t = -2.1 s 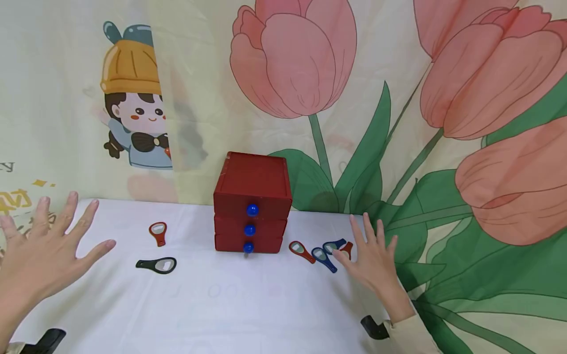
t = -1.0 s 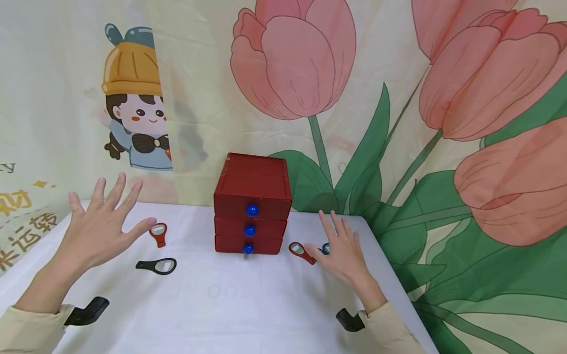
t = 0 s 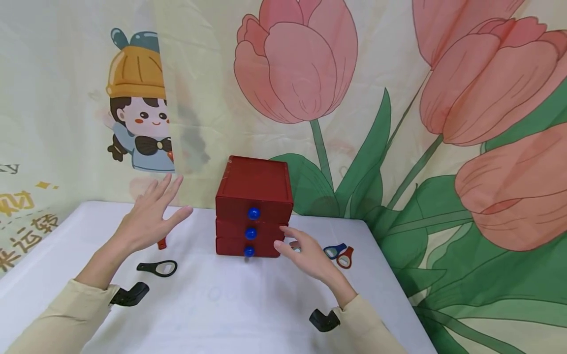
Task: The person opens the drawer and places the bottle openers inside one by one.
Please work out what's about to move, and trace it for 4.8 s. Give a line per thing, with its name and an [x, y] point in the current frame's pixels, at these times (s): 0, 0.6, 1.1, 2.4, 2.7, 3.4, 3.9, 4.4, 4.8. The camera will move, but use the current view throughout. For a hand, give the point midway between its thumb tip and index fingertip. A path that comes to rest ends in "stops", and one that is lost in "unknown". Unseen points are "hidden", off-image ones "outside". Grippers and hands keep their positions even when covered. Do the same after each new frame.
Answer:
left hand: [182, 193] [199, 185] [215, 178] [223, 178] stops
right hand: [274, 237] [260, 226] [250, 218] [247, 214] [248, 214] [248, 214] [247, 217] stops

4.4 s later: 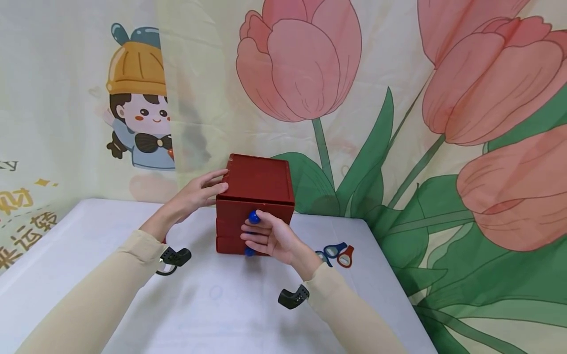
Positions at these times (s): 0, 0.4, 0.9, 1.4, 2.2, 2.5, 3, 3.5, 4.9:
red top drawer with blue knob: [254, 211] [254, 214] [254, 217] [254, 220] [254, 224] [254, 226] [253, 229] [254, 230] [252, 235]
right hand: [248, 217] [248, 220] [248, 225] [248, 230] [248, 238] [247, 242] [247, 246] [247, 249] [245, 258]

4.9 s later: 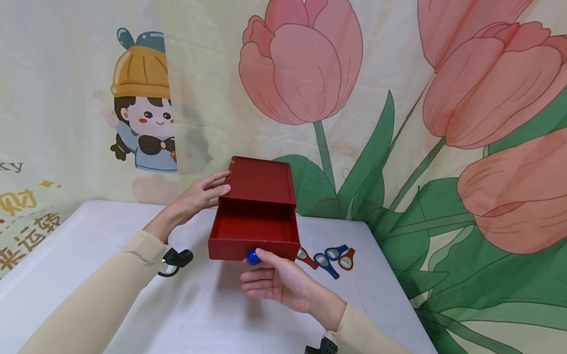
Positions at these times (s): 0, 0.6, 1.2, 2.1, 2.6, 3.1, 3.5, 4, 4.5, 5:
right hand: [248, 259] [248, 262] [250, 266] [313, 255] [314, 250] [304, 254] [303, 256] [305, 261] stops

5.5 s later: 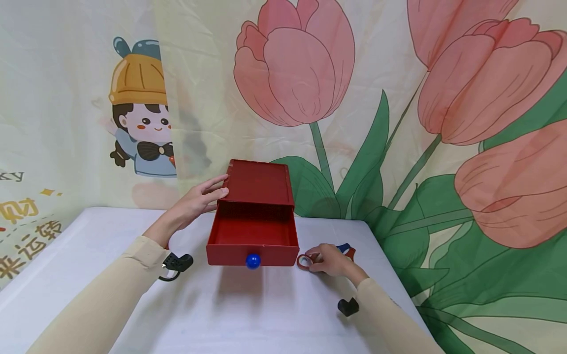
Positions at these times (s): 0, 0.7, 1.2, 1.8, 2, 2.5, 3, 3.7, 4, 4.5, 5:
red bottle opener: [310, 261] [318, 245] [321, 225] [310, 208] [305, 208] [283, 211] [270, 218] [254, 223] [250, 225] [240, 231] [235, 234]
right hand: [305, 263] [314, 249] [318, 228] [307, 212] [302, 212] [280, 214] [266, 219] [248, 224] [244, 226] [234, 231] [228, 233]

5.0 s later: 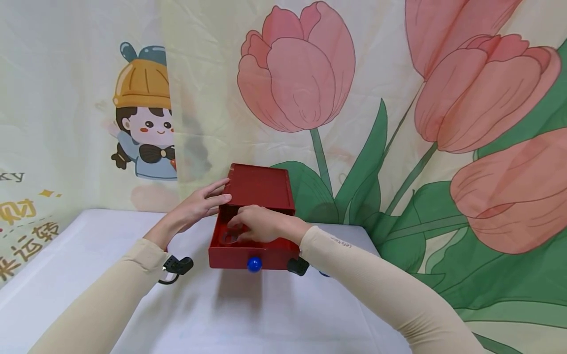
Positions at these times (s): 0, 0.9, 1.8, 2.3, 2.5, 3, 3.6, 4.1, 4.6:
right hand: [229, 236] [261, 219] [325, 240] [332, 260] [333, 265] [330, 270] [326, 272] [324, 275] [323, 275]

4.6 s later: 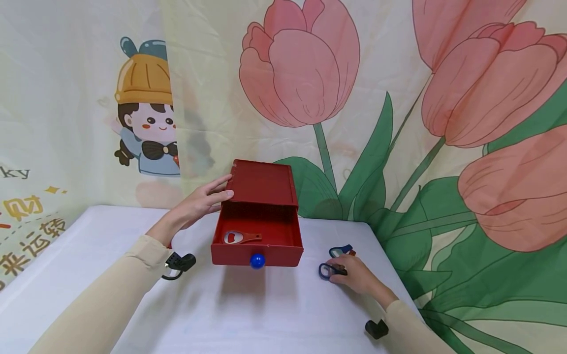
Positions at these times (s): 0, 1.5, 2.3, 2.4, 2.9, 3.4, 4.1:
blue bottle opener: [332, 270] [314, 214] [285, 219] [284, 221] [276, 225] [270, 227] [265, 231]
right hand: [326, 272] [308, 218] [281, 222] [280, 223] [272, 226] [266, 229] [260, 233]

